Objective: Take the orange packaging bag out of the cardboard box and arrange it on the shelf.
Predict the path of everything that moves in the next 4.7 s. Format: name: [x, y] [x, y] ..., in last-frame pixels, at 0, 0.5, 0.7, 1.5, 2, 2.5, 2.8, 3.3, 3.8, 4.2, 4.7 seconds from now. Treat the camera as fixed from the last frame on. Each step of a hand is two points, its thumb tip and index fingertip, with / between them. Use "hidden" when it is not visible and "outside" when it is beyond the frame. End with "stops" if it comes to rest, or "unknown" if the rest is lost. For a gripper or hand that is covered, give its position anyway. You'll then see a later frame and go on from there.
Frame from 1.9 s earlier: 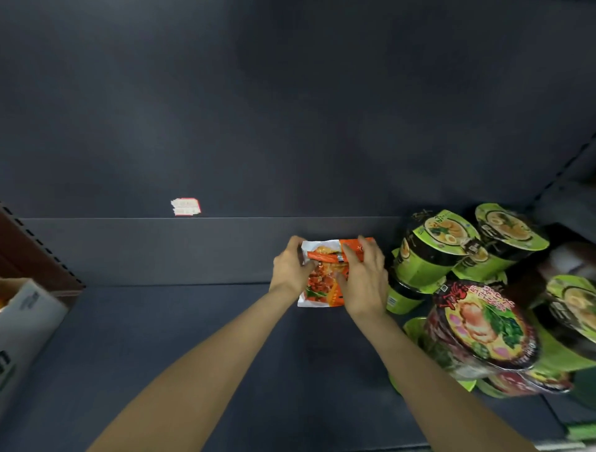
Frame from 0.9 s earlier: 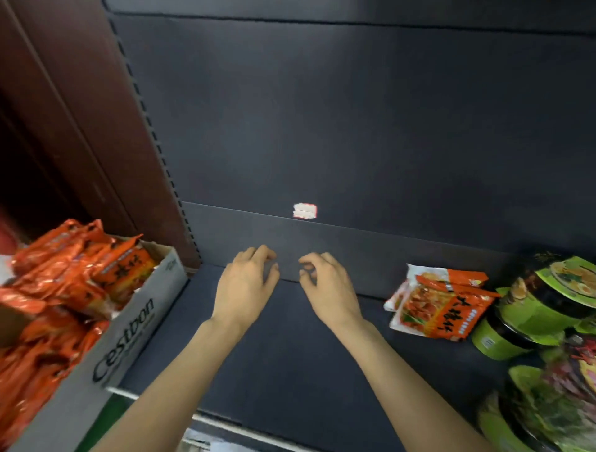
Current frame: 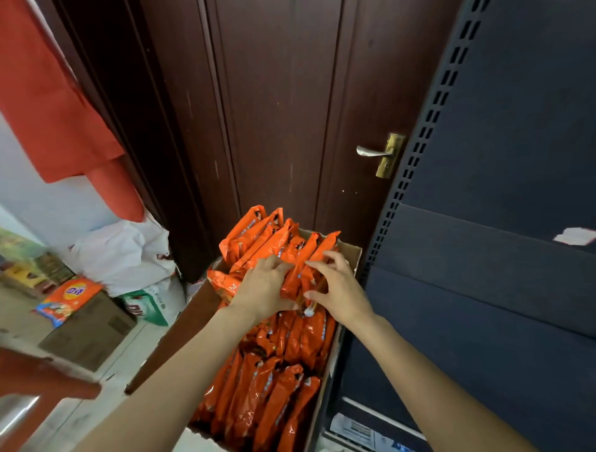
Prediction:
orange noodle packet: [298, 263] [300, 262] [299, 255] outside outside outside outside outside stops
orange noodle packet: [321, 256] [320, 271] [325, 269] outside outside outside outside outside stops
left hand: [296, 303]/[293, 259] [291, 264]/[297, 253] [296, 239]/[304, 233] outside outside outside outside outside/[595, 313] [304, 281]/[308, 271] [247, 282]/[252, 262] [258, 278]/[257, 275]
right hand: [304, 292]/[305, 259] [323, 273]/[320, 263] [339, 249]/[338, 243] outside outside outside outside outside [354, 286]/[347, 265] [271, 286]/[274, 257] [278, 285]/[277, 271]

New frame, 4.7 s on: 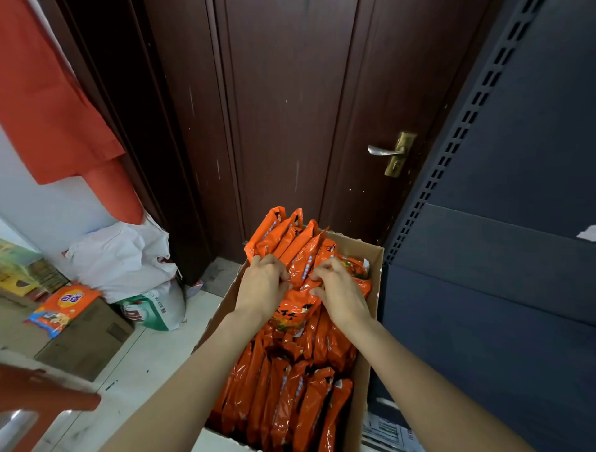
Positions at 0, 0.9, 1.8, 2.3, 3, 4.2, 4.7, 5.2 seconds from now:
orange noodle packet: [304, 259] [399, 228] outside outside outside stops
orange noodle packet: [323, 259] [399, 251] outside outside outside stops
orange noodle packet: [293, 309] hidden hidden hidden hidden [273, 358] [283, 341] [284, 332]
left hand: [289, 281]/[288, 278] [386, 224]/[387, 221] outside outside outside [263, 372]/[263, 314] [268, 337]/[255, 306] [277, 307]/[271, 309]
right hand: [311, 288]/[308, 274] [425, 247]/[424, 244] outside outside outside [282, 353]/[293, 316] [317, 310]/[312, 309] [280, 350]/[286, 304]

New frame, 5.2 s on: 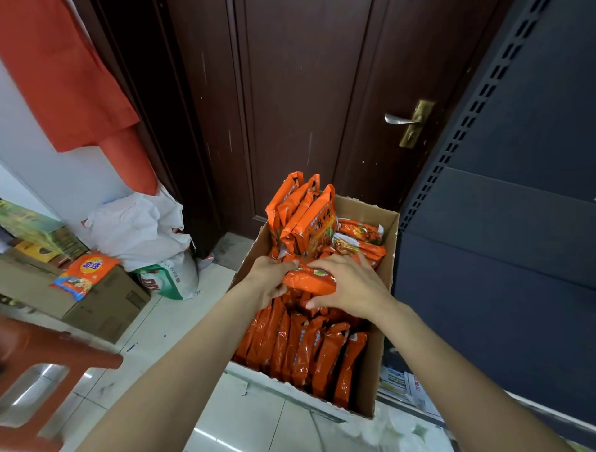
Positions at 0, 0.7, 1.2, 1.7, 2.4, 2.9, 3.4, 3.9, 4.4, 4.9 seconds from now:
orange noodle packet: [316, 222] [313, 221] [343, 193] outside outside outside outside outside stops
orange noodle packet: [309, 281] [364, 251] [393, 237] outside outside outside outside outside stops
left hand: [299, 263]/[293, 265] [285, 227]/[287, 227] [332, 170]/[336, 171] outside outside outside outside outside [314, 236]/[313, 225] [286, 215]/[283, 199]
right hand: [304, 298]/[308, 259] [377, 235]/[381, 233] [437, 226]/[437, 219] outside outside outside outside outside [372, 249]/[363, 234] [306, 224]/[306, 197]

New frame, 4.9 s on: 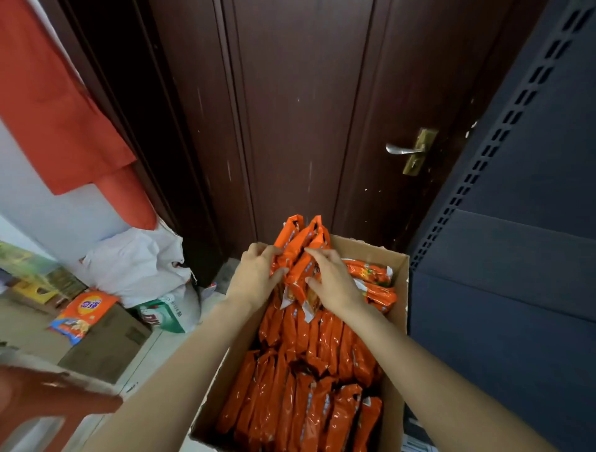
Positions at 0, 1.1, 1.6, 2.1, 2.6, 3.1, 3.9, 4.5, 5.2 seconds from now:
orange noodle packet: [296, 244] [412, 232] outside outside [582, 288] outside outside stops
orange noodle packet: [307, 264] [429, 267] outside outside outside outside outside stops
orange noodle packet: [287, 234] [287, 234] [287, 234] [287, 234] [287, 234] [287, 234] [287, 234] [332, 288] [319, 267]
left hand: [285, 268]/[281, 249] [423, 209]/[432, 213] outside outside outside outside outside [323, 285]/[328, 270] [315, 284]/[317, 265]
right hand: [307, 276]/[305, 245] [472, 245]/[471, 251] outside outside outside outside outside [374, 296]/[365, 279] [338, 273]/[339, 258]

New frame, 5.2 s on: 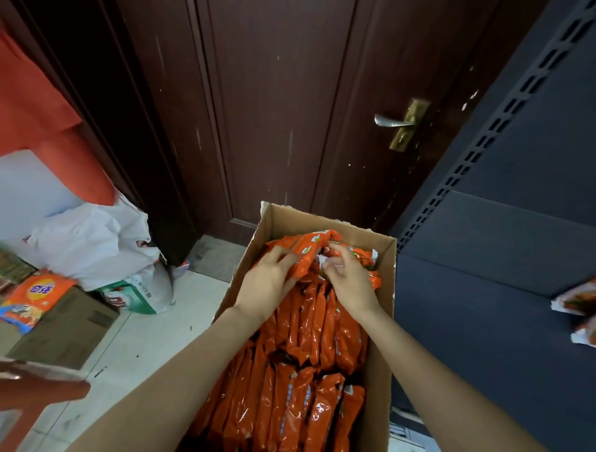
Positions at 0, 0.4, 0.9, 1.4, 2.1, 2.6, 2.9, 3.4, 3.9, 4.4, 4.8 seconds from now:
orange noodle packet: [303, 252] [304, 237] [299, 231] [314, 185] [585, 246] [585, 294] outside outside outside outside outside
orange noodle packet: [358, 254] [351, 249] [350, 252] [362, 234] outside outside outside outside outside hidden hidden
left hand: [299, 272]/[301, 250] [295, 245]/[294, 228] [287, 238]/[286, 221] [294, 194]/[294, 173] outside outside outside outside outside outside [537, 318]/[528, 303]
right hand: [324, 260]/[325, 243] [335, 248]/[329, 232] [345, 251]/[338, 244] [406, 206]/[402, 207] outside outside unknown

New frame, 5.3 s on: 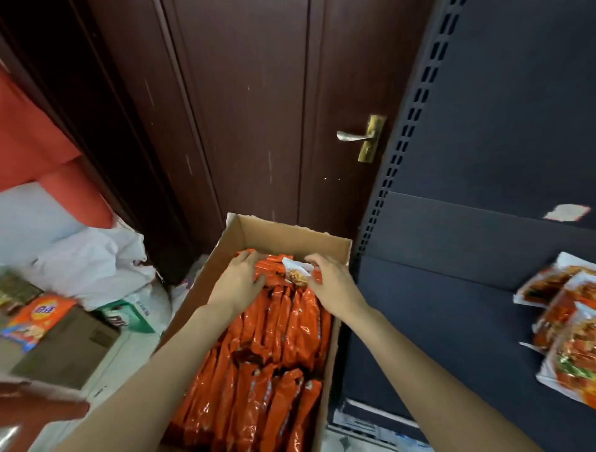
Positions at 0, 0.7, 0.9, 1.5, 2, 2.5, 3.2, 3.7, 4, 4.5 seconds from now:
pair of orange noodle packets: [300, 272] [290, 273] [288, 265] [301, 230] [528, 305] outside outside outside outside outside
left hand: [263, 273]/[265, 255] [263, 269]/[263, 258] [273, 260]/[275, 246] [300, 191]/[292, 194] [517, 231]/[512, 237] outside outside outside outside [511, 339]/[500, 323]
right hand: [307, 274]/[304, 256] [297, 270]/[299, 265] [295, 257]/[296, 257] [314, 202]/[318, 202] [507, 300]/[513, 261] outside outside outside outside [549, 344]/[532, 325]

